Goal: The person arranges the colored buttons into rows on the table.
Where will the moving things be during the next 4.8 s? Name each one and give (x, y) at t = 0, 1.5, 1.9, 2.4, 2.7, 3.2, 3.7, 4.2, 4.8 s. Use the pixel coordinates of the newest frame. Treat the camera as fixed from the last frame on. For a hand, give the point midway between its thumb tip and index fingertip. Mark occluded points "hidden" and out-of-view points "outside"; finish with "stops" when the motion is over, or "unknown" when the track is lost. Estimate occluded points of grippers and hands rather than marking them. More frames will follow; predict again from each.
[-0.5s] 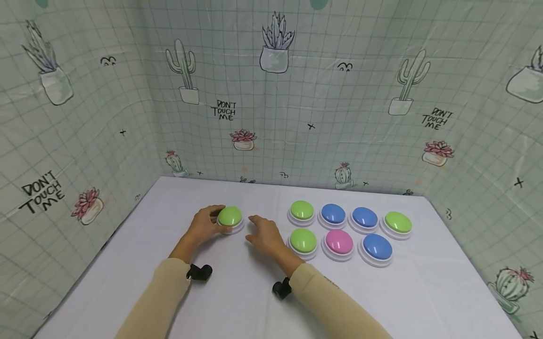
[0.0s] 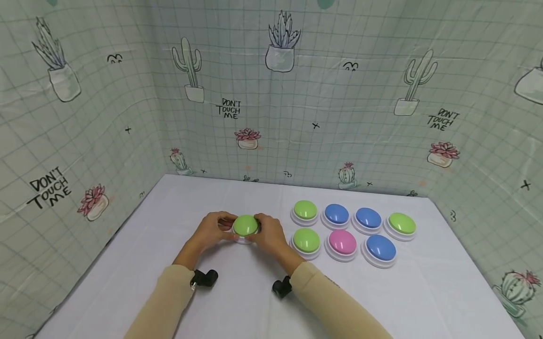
green round push button: (245, 227) (247, 228) (248, 230) (264, 225) (279, 220) (316, 218) (352, 223) (390, 231) (422, 251)
left hand: (241, 227) (241, 230) (243, 232) (258, 226) (274, 221) (309, 221) (344, 229) (380, 239) (420, 266)
right hand: (252, 226) (255, 228) (256, 229) (271, 225) (287, 220) (323, 219) (358, 223) (395, 230) (425, 251)

